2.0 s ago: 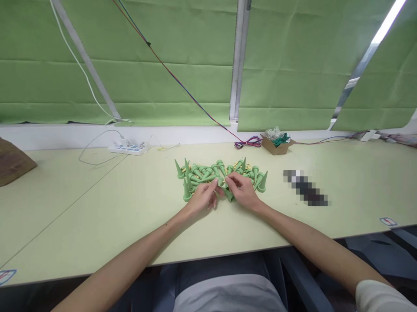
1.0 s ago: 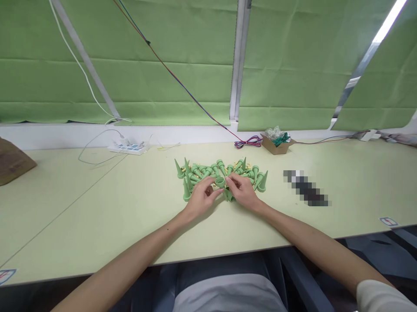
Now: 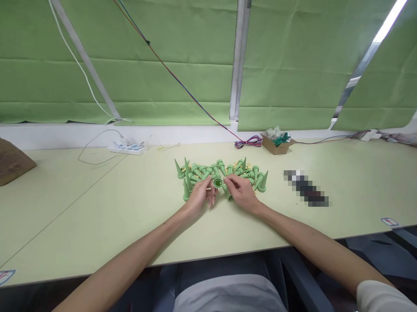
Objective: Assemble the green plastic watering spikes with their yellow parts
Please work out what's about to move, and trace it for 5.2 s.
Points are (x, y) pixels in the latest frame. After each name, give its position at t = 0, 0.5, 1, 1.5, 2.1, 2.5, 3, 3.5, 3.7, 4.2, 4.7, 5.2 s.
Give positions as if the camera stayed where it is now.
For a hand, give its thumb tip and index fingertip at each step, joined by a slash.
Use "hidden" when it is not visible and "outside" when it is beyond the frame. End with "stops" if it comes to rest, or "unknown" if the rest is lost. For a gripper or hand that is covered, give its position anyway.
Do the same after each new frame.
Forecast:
left hand: (213, 175)/(214, 193) (220, 179)/(223, 196) (225, 186)/(217, 197) (223, 188)/(218, 191) (221, 186)/(220, 189) (220, 185)/(221, 185) (220, 188)/(223, 184) (217, 178)/(215, 185) (218, 177)/(220, 196) (219, 180)/(218, 194) (225, 189)/(220, 186) (224, 187)/(221, 183)
right hand: (225, 179)/(227, 188) (224, 180)/(224, 188) (224, 181)/(226, 189) (224, 182)/(226, 189) (225, 182)/(224, 185) (223, 184)/(226, 190) (224, 184)/(225, 190) (231, 174)/(233, 183) (230, 176)/(232, 185) (226, 181)/(227, 187) (226, 180)/(234, 190) (226, 179)/(234, 189)

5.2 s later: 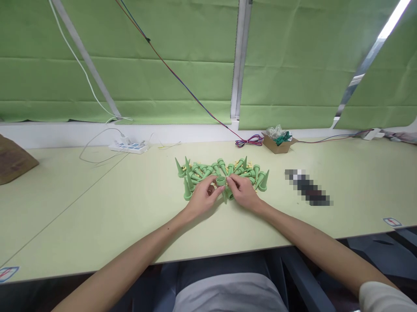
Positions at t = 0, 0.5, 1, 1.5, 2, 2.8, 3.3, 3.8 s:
left hand: (225, 186)/(222, 182) (226, 191)/(221, 198) (220, 180)/(224, 187) (222, 182)/(221, 191) (226, 188)/(221, 186) (223, 182)/(218, 182) (216, 176)/(215, 202) (218, 178)/(226, 197)
right hand: (227, 178)/(235, 188) (228, 178)/(232, 187) (227, 179)/(228, 186) (227, 179)/(230, 187) (226, 180)/(236, 189) (224, 181)/(230, 191) (227, 178)/(228, 186) (225, 181)/(225, 187)

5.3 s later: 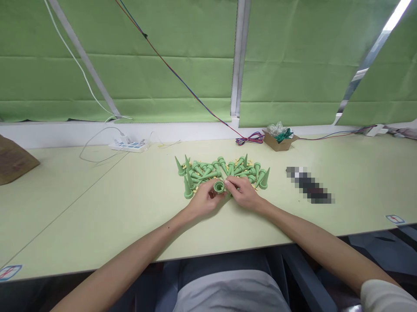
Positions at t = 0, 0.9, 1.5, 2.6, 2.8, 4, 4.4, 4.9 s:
left hand: (227, 192)/(226, 192) (223, 188)/(220, 191) (220, 179)/(221, 187) (225, 185)/(223, 186) (225, 184)/(222, 186) (219, 176)/(222, 197) (219, 178)/(223, 194) (220, 179)/(223, 192)
right hand: (225, 182)/(233, 192) (224, 182)/(223, 188) (225, 182)/(224, 186) (226, 180)/(236, 190) (226, 179)/(237, 189) (226, 179)/(230, 187) (226, 179)/(229, 186) (226, 180)/(228, 185)

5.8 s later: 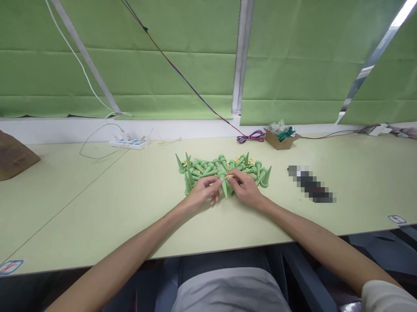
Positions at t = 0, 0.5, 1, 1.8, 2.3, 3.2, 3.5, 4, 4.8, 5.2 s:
left hand: (224, 180)/(221, 190) (225, 182)/(219, 191) (225, 183)/(220, 191) (226, 184)/(221, 190) (228, 187)/(220, 189) (223, 188)/(225, 187) (220, 185)/(221, 184) (225, 177)/(226, 192) (226, 187)/(220, 196) (228, 183)/(227, 191)
right hand: (228, 177)/(229, 183) (228, 177)/(229, 183) (228, 177)/(230, 183) (228, 177)/(231, 184) (228, 176)/(236, 186) stops

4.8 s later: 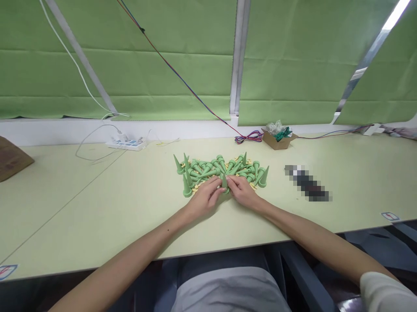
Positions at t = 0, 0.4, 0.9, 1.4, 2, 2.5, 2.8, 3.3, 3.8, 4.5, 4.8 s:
green plastic watering spike: (225, 184) (224, 186) (221, 184) (223, 184) (222, 184) (222, 183) (219, 181) (218, 192) (217, 198) stops
small yellow valve: hidden hidden (225, 183) (224, 186) (224, 185) (224, 185) (223, 182) (223, 194) stops
left hand: (224, 188)/(218, 197) (226, 183)/(225, 191) (223, 180)/(222, 190) (223, 182)/(223, 194) (222, 180)/(222, 192) (222, 180)/(222, 192) (222, 178)/(219, 187) (220, 189)/(220, 183) (215, 185)/(217, 183) (211, 188)/(222, 183) (210, 187)/(221, 184)
right hand: (225, 177)/(233, 188) (226, 178)/(236, 188) (220, 185)/(232, 191) (220, 189)/(228, 193) (219, 188)/(228, 192) (219, 188)/(226, 193) (220, 183)/(229, 189) (235, 167)/(236, 174) (234, 172)/(233, 175) (230, 174)/(230, 179) (230, 176)/(229, 180)

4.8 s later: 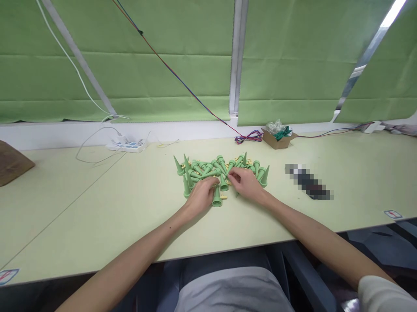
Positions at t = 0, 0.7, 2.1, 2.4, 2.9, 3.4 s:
small yellow plastic part: (218, 179) (216, 179) (220, 182) (221, 181) (228, 177) (228, 176)
left hand: (211, 188)/(222, 184) (212, 188)/(219, 189) (221, 186)/(224, 184) (221, 186)/(223, 184) (225, 190)/(220, 194) (228, 194)/(223, 201)
right hand: (230, 176)/(230, 180) (230, 178)/(230, 182) (222, 184)/(224, 190) (223, 184)/(225, 190) (229, 178)/(229, 181) (228, 177)/(228, 180)

